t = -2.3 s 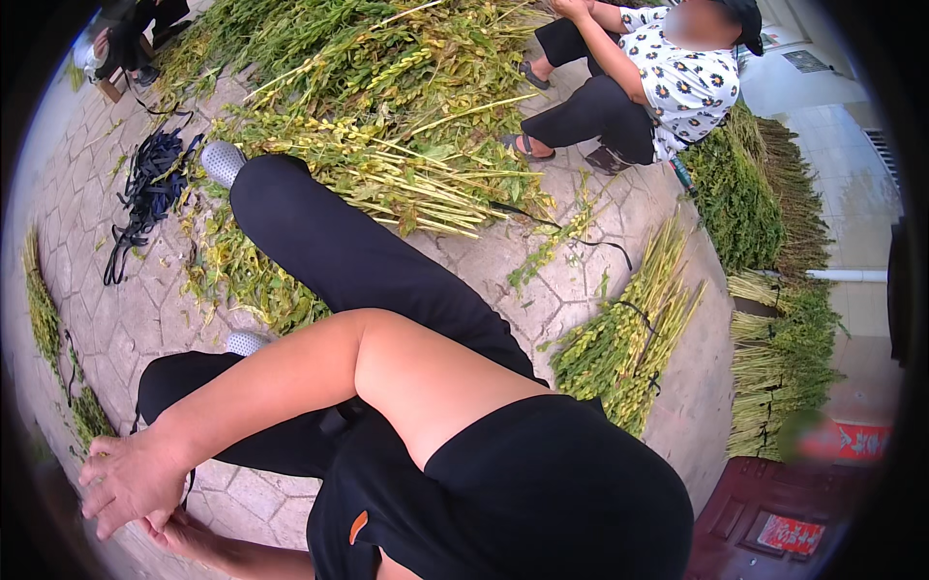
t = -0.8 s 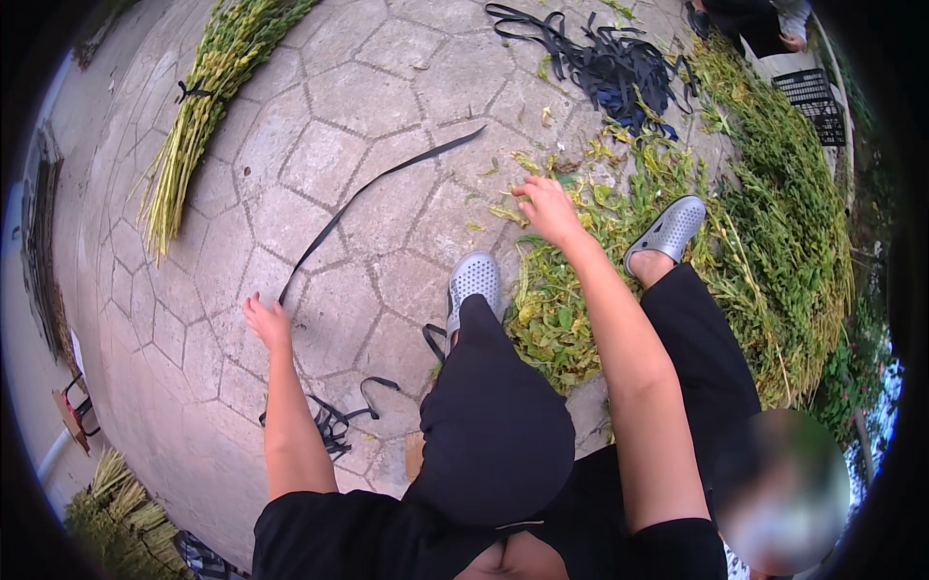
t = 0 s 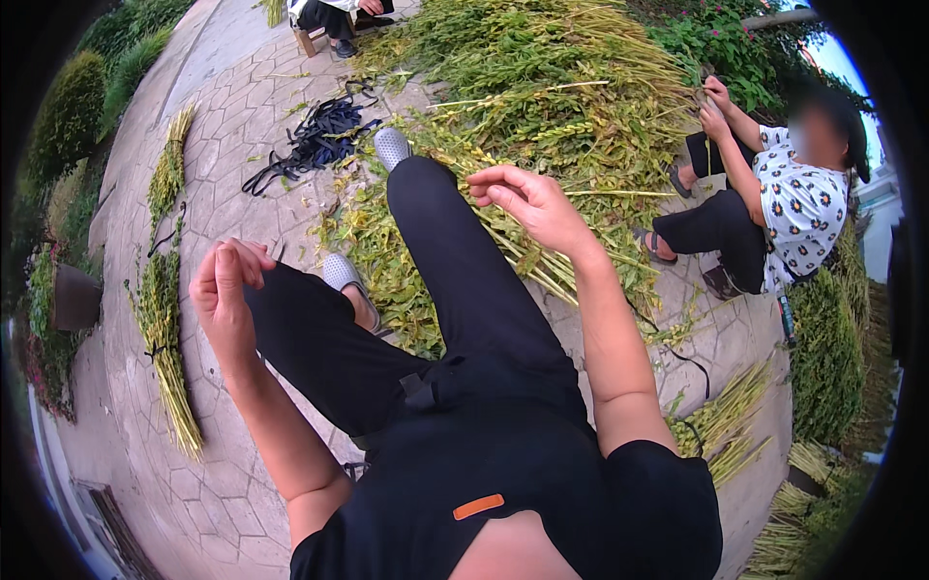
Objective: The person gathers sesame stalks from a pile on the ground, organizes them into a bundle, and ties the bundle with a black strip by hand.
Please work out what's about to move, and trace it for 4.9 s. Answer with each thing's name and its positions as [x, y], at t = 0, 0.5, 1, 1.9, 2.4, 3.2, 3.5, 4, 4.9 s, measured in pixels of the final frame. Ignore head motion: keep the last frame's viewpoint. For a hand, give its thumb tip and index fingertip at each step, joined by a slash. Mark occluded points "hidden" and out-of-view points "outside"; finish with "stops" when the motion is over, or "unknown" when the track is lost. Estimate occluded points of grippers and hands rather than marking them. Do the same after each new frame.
long sesame stalk with yellow pods: hidden hidden hidden [519, 185] [522, 80] [366, 65] [375, 61] [356, 59] [346, 72]
left hand: [225, 244]/[251, 278] [257, 168]/[276, 206] [370, 114]/[370, 142] [375, 109]/[363, 117] [407, 114]/[401, 119] [374, 84]/[384, 84] [376, 89]/[386, 88] [358, 91]/[361, 85] [346, 97]/[356, 93]
right hand: [494, 190]/[475, 180] [549, 286]/[551, 280] [553, 294]/[552, 285] [555, 244]/[558, 239] [632, 126]/[629, 118] [360, 37]/outside [369, 44]/[364, 39] [377, 93]/[375, 102] [365, 60]/[368, 37]

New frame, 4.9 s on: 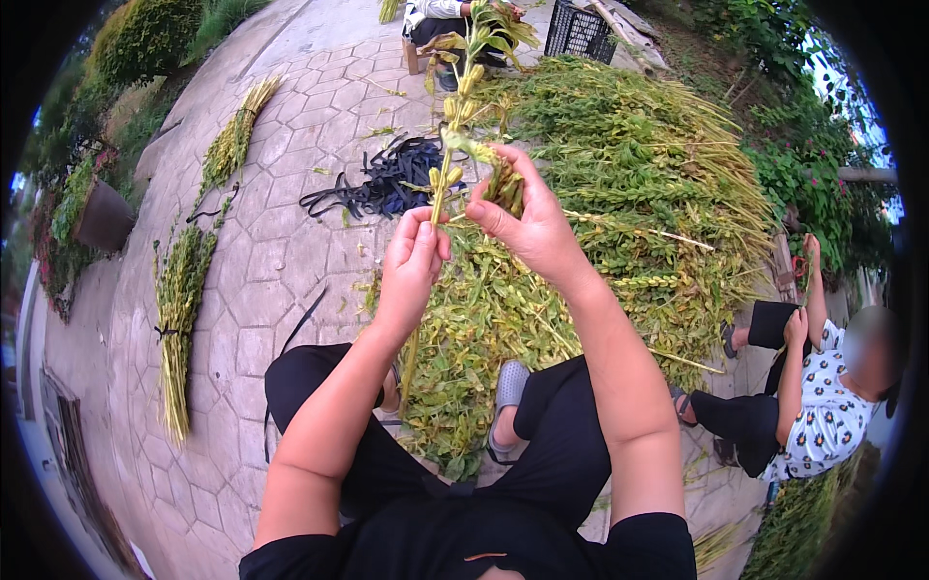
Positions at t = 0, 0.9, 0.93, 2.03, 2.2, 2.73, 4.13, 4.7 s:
long sesame stalk with yellow pods: [440, 184] [491, 180] [502, 189] [507, 222] [505, 218] [507, 217] [491, 198] [508, 217]
left hand: [430, 223]/[444, 217] [450, 257]/[461, 254] [453, 260]/[464, 258] [472, 277]/[471, 262] [473, 274]/[471, 260] [468, 274]/[466, 261] [456, 271]/[454, 266] [481, 287]/[466, 257]
right hand: [471, 206]/[482, 155] [578, 128]/[597, 103] [580, 128]/[595, 106] [564, 133]/[588, 103] [573, 137]/[606, 108] [571, 136]/[591, 111] [562, 199]/[571, 189] [540, 159]/[540, 171]

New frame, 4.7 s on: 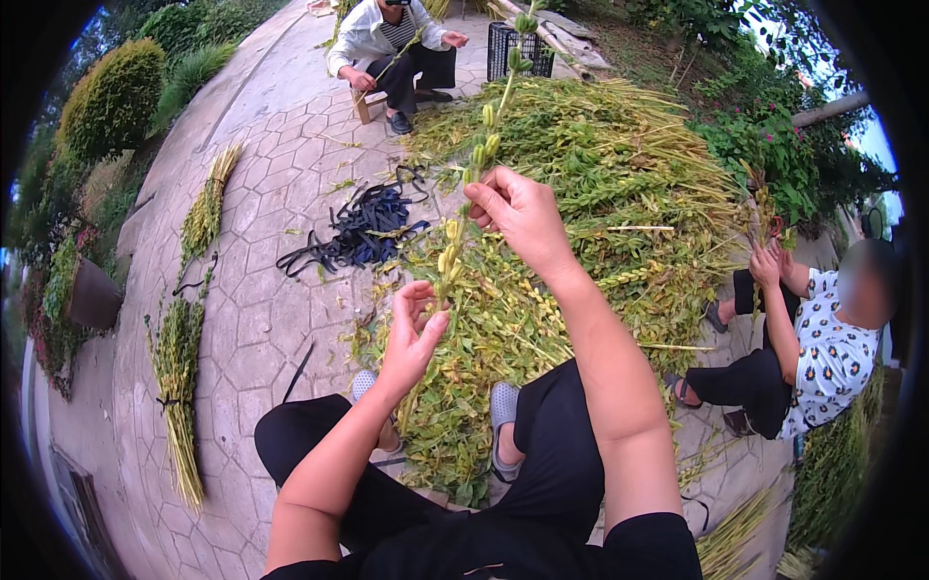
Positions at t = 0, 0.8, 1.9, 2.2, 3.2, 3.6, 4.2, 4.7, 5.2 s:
long sesame stalk with yellow pods: [454, 246] [440, 270] [423, 257] [385, 243] [462, 262] [478, 273] [496, 281] [376, 214] [328, 188]
left hand: [444, 315]/[427, 291] [433, 314]/[453, 294] [415, 294]/[432, 275] [383, 282]/[405, 262] [431, 335]/[445, 315] [444, 344]/[451, 318] [462, 351]/[466, 327] [369, 239]/[369, 221] [274, 252]/[286, 230]
right hand: [470, 188]/[475, 199] [460, 176]/[465, 161] [458, 200]/[460, 203] [459, 233]/[455, 212] [639, 129]/[628, 120] [633, 117]/[638, 109] [681, 122]/[675, 123] [443, 321]/[430, 297] [306, 223]/[314, 234]

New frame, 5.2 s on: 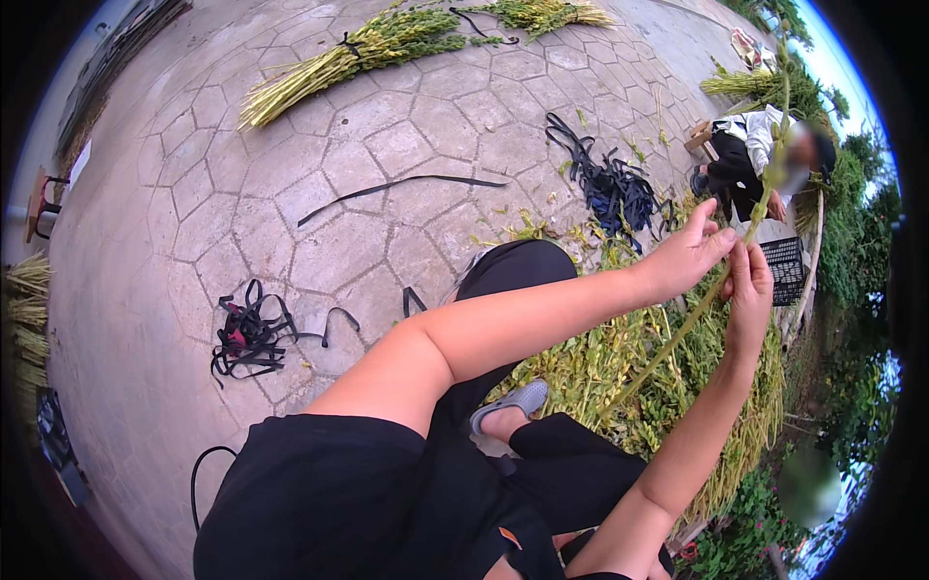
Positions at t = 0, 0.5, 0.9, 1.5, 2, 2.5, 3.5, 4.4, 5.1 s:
long sesame stalk with yellow pods: [748, 239] [595, 34] [393, 159] [385, 179] [397, 173] [388, 199] [422, 168] stops
left hand: [730, 231]/[711, 204] [543, 140]/[553, 147] [376, 254]/[380, 257] [372, 260]/[362, 248] [421, 193]/[419, 170] [394, 241]/[404, 227] [640, 340]/[644, 329] [520, 318]/[514, 310] [544, 315]/[541, 314]
right hand: [740, 244]/[727, 247] [732, 113]/[711, 96] [638, 365]/[633, 357] [608, 389]/[603, 384] [606, 416]/[602, 411] [658, 462]/[658, 453] [544, 404]/[566, 396] [561, 407]/[574, 390] [557, 400]/[567, 384]

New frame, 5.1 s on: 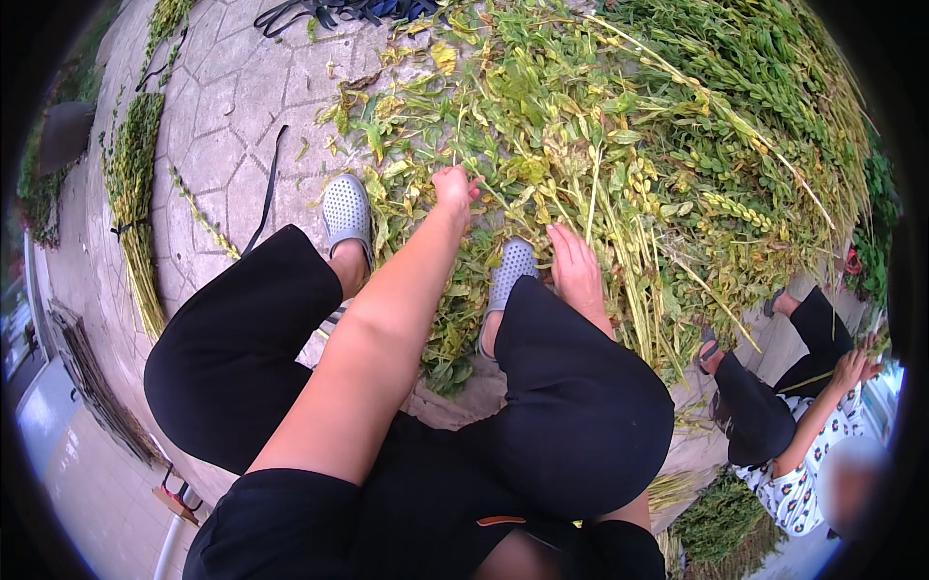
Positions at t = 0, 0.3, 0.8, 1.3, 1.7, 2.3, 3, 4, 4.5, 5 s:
thin sesame stalk with green pods: hidden hidden [587, 182] [710, 190] hidden [763, 70] [662, 140] outside outside outside
slender sesame stalk with yellow pods: hidden hidden hidden hidden hidden hidden hidden hidden [609, 180] [726, 108]
left hand: [464, 169]/[464, 167] [474, 154]/[456, 157] [475, 165]/[459, 147] [490, 189]/[493, 174] [819, 444]/[829, 260] [615, 200]/[634, 199] [567, 214]/[582, 195] [383, 74]/[395, 102] [359, 98]/[401, 98] [393, 30]/[486, 11]
right hand: [563, 253]/[557, 228] [560, 240]/[552, 203] [587, 207]/[586, 188] [680, 229]/[692, 203] unknown

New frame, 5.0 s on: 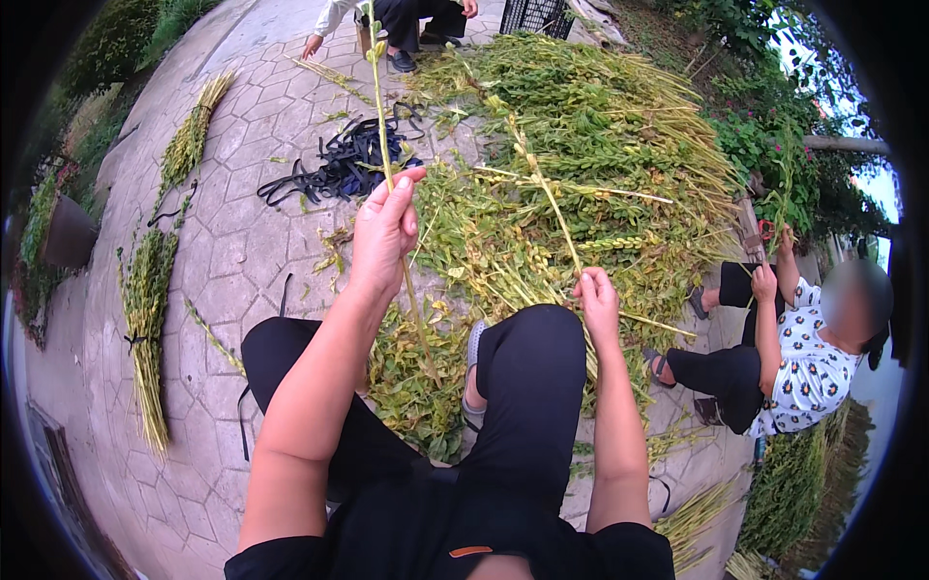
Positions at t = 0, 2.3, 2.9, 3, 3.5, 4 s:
thin sesame stalk with green pods: [385, 152] [458, 172] [463, 177] [457, 174] [427, 155] [445, 162]
slender sesame stalk with yellow pods: [543, 181] [516, 155] [518, 161] [509, 158] [472, 143] [501, 146]
left hand: [406, 180]/[422, 175] [443, 235]/[447, 216] [440, 237]/[445, 218] [439, 237]/[444, 217] [431, 221]/[437, 203] [430, 234]/[438, 218]
right hand: [584, 274]/[579, 276] [583, 109]/[600, 110] [607, 109]/[600, 117] [608, 113]/[604, 122] [486, 190]/[483, 176] [503, 171]/[513, 170]

